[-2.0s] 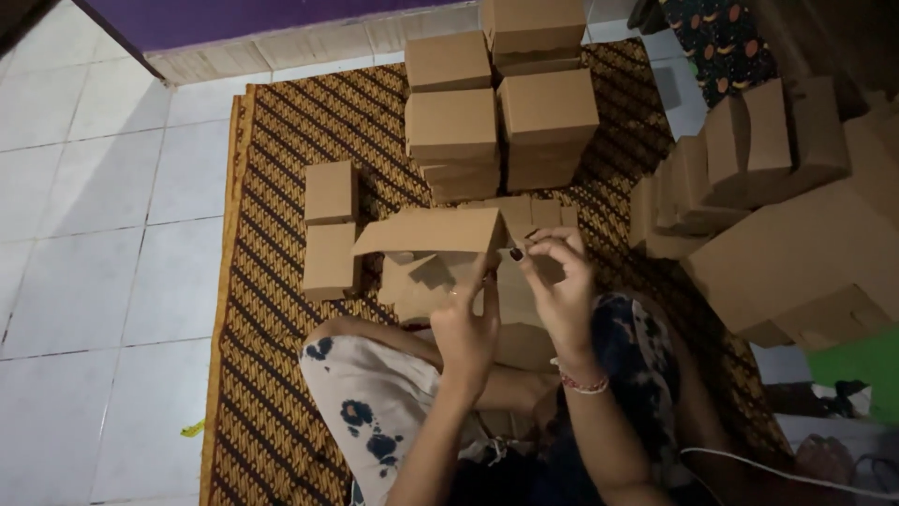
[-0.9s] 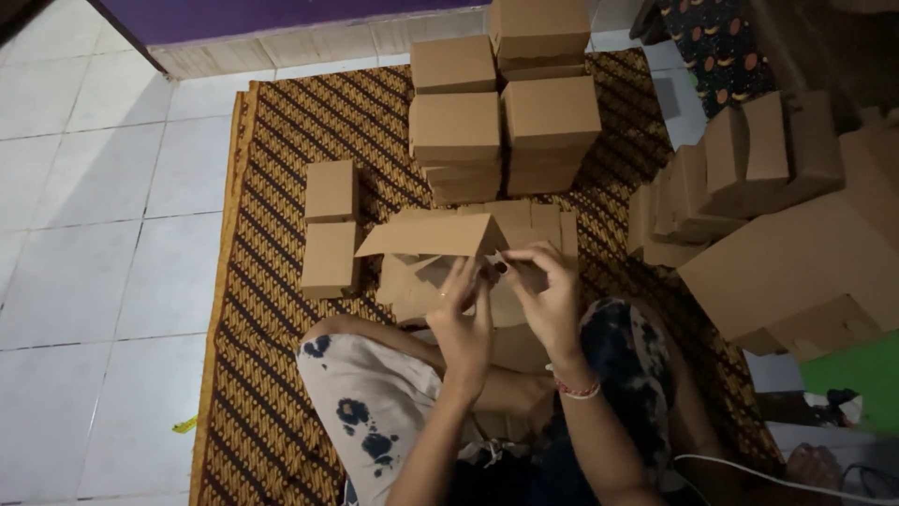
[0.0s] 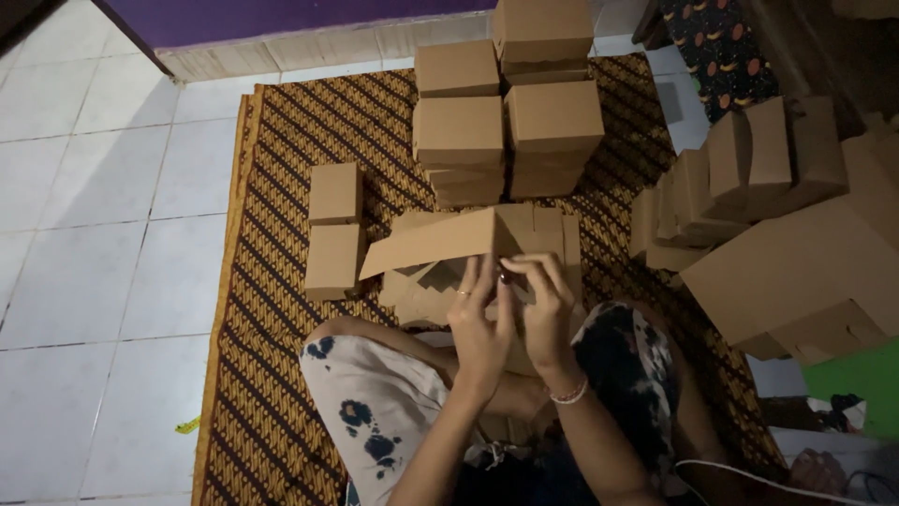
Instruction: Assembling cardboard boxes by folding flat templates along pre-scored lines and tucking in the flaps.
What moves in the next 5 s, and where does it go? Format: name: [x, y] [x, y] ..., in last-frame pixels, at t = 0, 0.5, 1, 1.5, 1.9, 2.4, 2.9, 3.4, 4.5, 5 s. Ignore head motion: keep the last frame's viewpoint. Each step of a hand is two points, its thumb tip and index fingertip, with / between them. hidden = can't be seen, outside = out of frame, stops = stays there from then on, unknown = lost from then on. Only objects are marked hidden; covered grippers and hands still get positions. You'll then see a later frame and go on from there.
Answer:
brown cardboard box template: [447, 253] [477, 268] [489, 260] [500, 261] [477, 249] [472, 239] [453, 280] [472, 302] [457, 300] [455, 303]
left hand: [502, 282]/[487, 251] [466, 281]/[472, 267] [401, 270]/[418, 266] [456, 284]/[447, 258] [502, 305]/[494, 299] [520, 308]/[503, 288] [511, 285]/[513, 277] [529, 302]/[543, 301] [519, 321]/[516, 309] [521, 326]/[507, 311]
right hand: [504, 275]/[501, 264] [554, 244]/[554, 252] [573, 240]/[573, 247] [592, 244]/[591, 236] [541, 262]/[534, 226] [484, 267]/[477, 269] [506, 228]/[506, 236] [525, 272]/[536, 274] [523, 293]/[530, 289] [527, 302]/[540, 301]

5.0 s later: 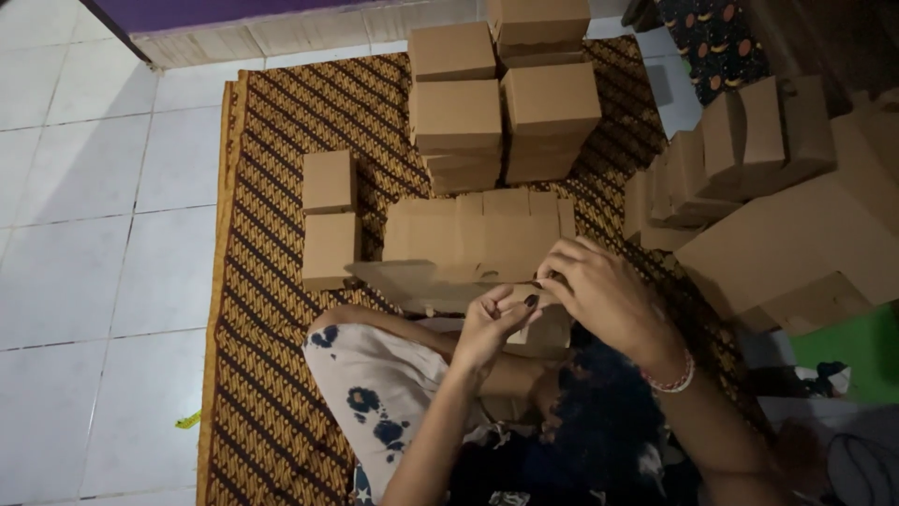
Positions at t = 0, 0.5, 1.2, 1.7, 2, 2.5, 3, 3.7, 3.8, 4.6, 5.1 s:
brown cardboard box template: [464, 284] [455, 268] [460, 262] [464, 249] [475, 255] [508, 258] [511, 250] [506, 247] [491, 267] [482, 278] [471, 279]
left hand: [530, 304]/[513, 290] [523, 287]/[507, 280] [517, 277]/[513, 279] [501, 255]/[504, 275] [506, 256]/[521, 266] [454, 244]/[486, 246] [499, 261]/[498, 256] [509, 261]/[503, 245] [502, 247]/[501, 246] [499, 277]/[497, 260] [500, 278]/[508, 266]
right hand: [537, 279]/[549, 277] [530, 268]/[543, 272] [526, 266]/[535, 271] [526, 266]/[524, 257] [544, 246]/[537, 246] [588, 240]/[581, 241] [564, 241]/[557, 238] [569, 228]/[565, 225] [558, 231]/[557, 229] [535, 232]/[538, 235] [520, 237]/[522, 241]

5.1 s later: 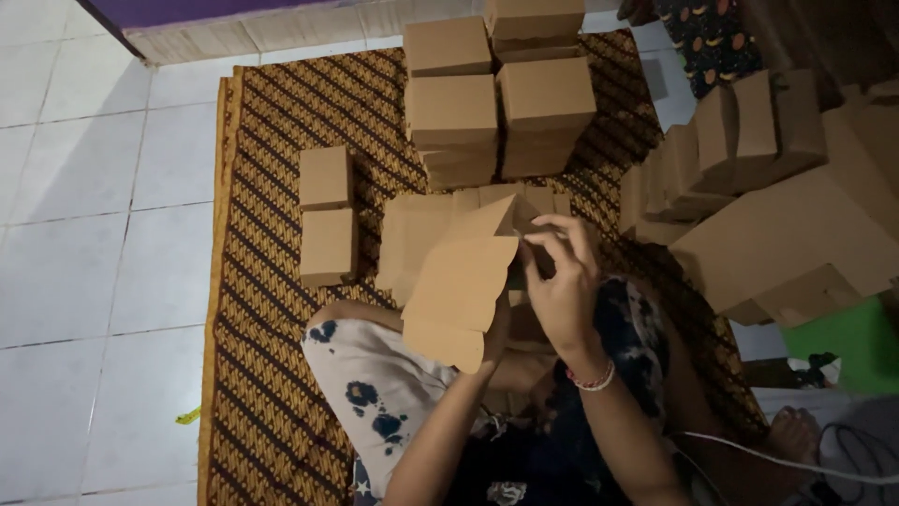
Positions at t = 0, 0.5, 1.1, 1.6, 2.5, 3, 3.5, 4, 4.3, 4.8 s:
brown cardboard box template: [472, 281] [469, 270] [444, 263] [434, 290] [446, 303] [452, 304] [450, 304] [447, 308] [449, 308] [453, 313]
left hand: [501, 280]/[508, 268] [503, 263]/[506, 249] [436, 285]/[442, 280] [423, 317]/[425, 312] [434, 326]/[434, 324] [434, 331]/[434, 329] [436, 331]/[437, 327] [436, 337]/[437, 338] stops
right hand: [522, 239]/[524, 244] [511, 247]/[505, 237] [486, 169]/[484, 122] [476, 137]/[439, 108] [442, 141]/[398, 120] [467, 49]/outside [420, 72]/[412, 23] [412, 97]/[409, 74] [418, 80]/[423, 56] [512, 32]/[480, 16]

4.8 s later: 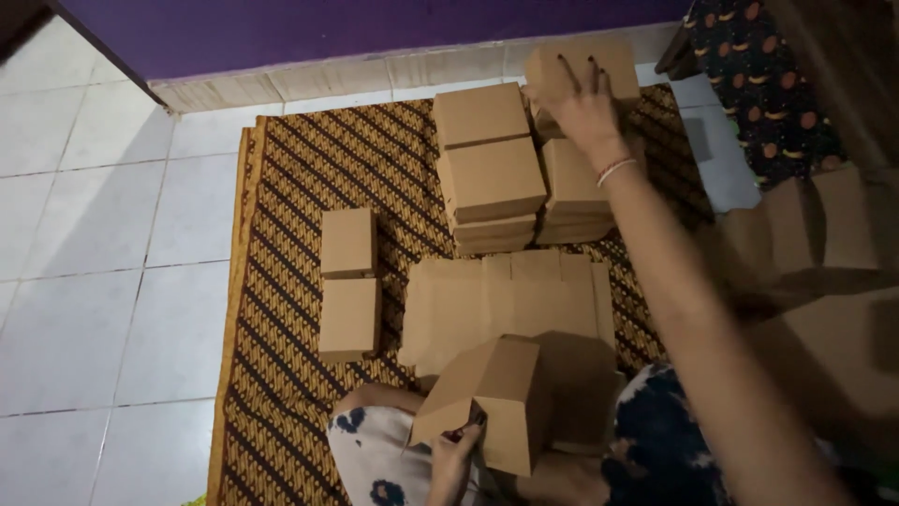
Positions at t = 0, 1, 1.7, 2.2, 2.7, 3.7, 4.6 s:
brown cardboard box template: [489, 399] [497, 404] [488, 385] [510, 355] [535, 388] [589, 440] [602, 439]
folded brown cardboard box: [582, 76] [488, 101] [497, 114] stops
left hand: [475, 430]/[474, 426] [480, 433]/[482, 441] [491, 408]/[487, 401] [535, 392]/[525, 366] [527, 396]/[542, 371] [571, 400]/[568, 435] [589, 428]/[590, 409]
right hand: [561, 94]/[527, 78] [489, 128]/[437, 108] [484, 213]/[490, 141] [649, 398]/[650, 339] [610, 436]/[606, 429] [624, 409]/[617, 408] [655, 395]/[653, 392]

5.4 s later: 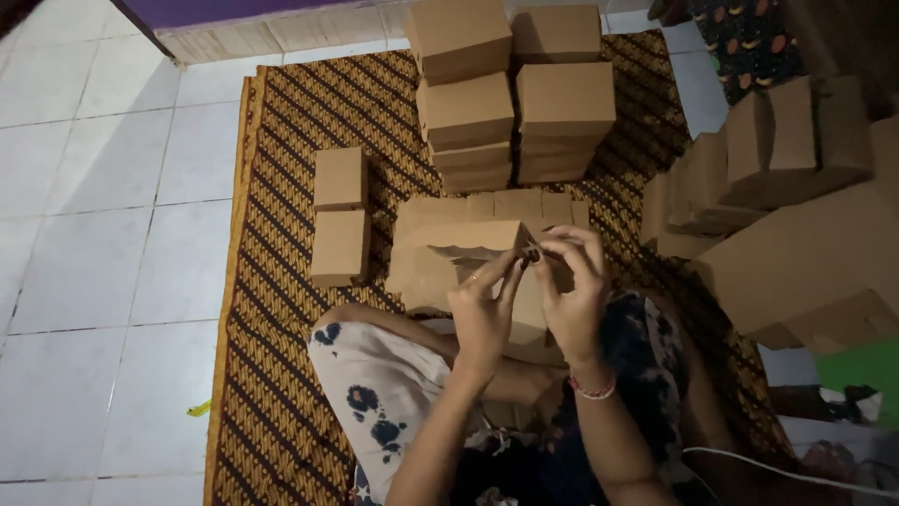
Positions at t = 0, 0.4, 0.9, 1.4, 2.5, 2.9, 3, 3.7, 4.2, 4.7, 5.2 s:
brown cardboard box template: [494, 260] [489, 247] [485, 251] [503, 268] [496, 234] [492, 255] [492, 264] [485, 269] stops
left hand: [519, 263]/[518, 244] [514, 261]/[509, 237] [537, 274]/[530, 238] [435, 248]/[466, 246] [554, 275]/[542, 277] [569, 268]/[562, 243] [563, 263]/[563, 238] [522, 252]/[532, 242] [516, 252]/[526, 245] [514, 247]/[523, 243] [510, 248]/[520, 241]
right hand: [533, 250]/[538, 247] [530, 254]/[528, 251] [539, 256]/[539, 245] [587, 240]/[582, 242] [546, 246]/[543, 242] [547, 216]/[545, 225] [529, 195]/[542, 231] [508, 233]/[545, 235] [496, 229]/[534, 237] [503, 235]/[536, 228] [517, 227]/[538, 226]

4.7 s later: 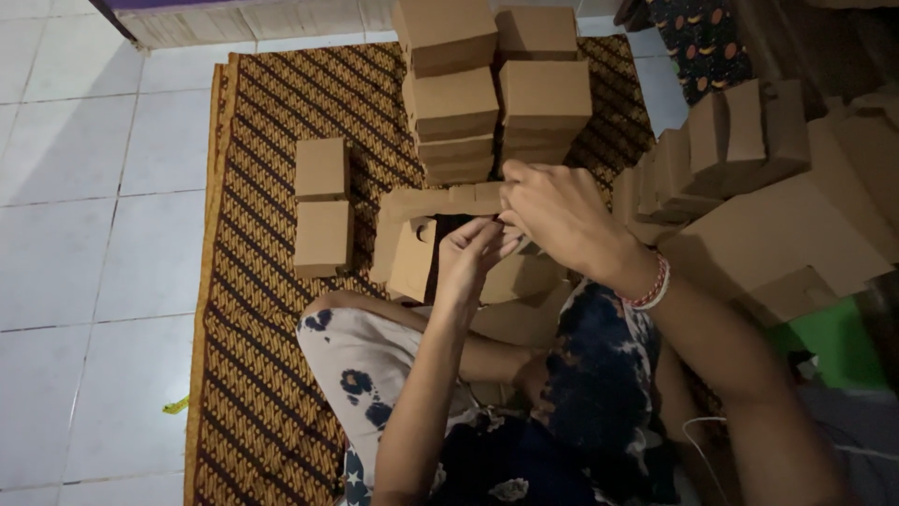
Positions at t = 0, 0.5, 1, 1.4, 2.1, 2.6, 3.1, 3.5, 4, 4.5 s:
brown cardboard box template: [466, 250] [468, 249] [472, 248] [474, 246] [481, 227] [484, 232] [482, 228] [472, 223] [470, 230] [481, 229]
left hand: [499, 229]/[507, 225] [495, 230]/[503, 224] [500, 241]/[503, 223] [476, 232]/[483, 215] [461, 223]/[465, 206] [409, 221]/[431, 221] [421, 218]/[430, 218] [444, 220]/[432, 211] [433, 219]/[447, 224] [427, 210]/[442, 232]
right hand: [490, 216]/[521, 209] [502, 209]/[523, 208] [510, 221]/[531, 219] [513, 219]/[516, 213] [524, 178]/[528, 175] [542, 189]/[536, 185] [563, 187]/[548, 187] [505, 219]/[507, 186] [525, 200]/[504, 188] [537, 203]/[509, 200]

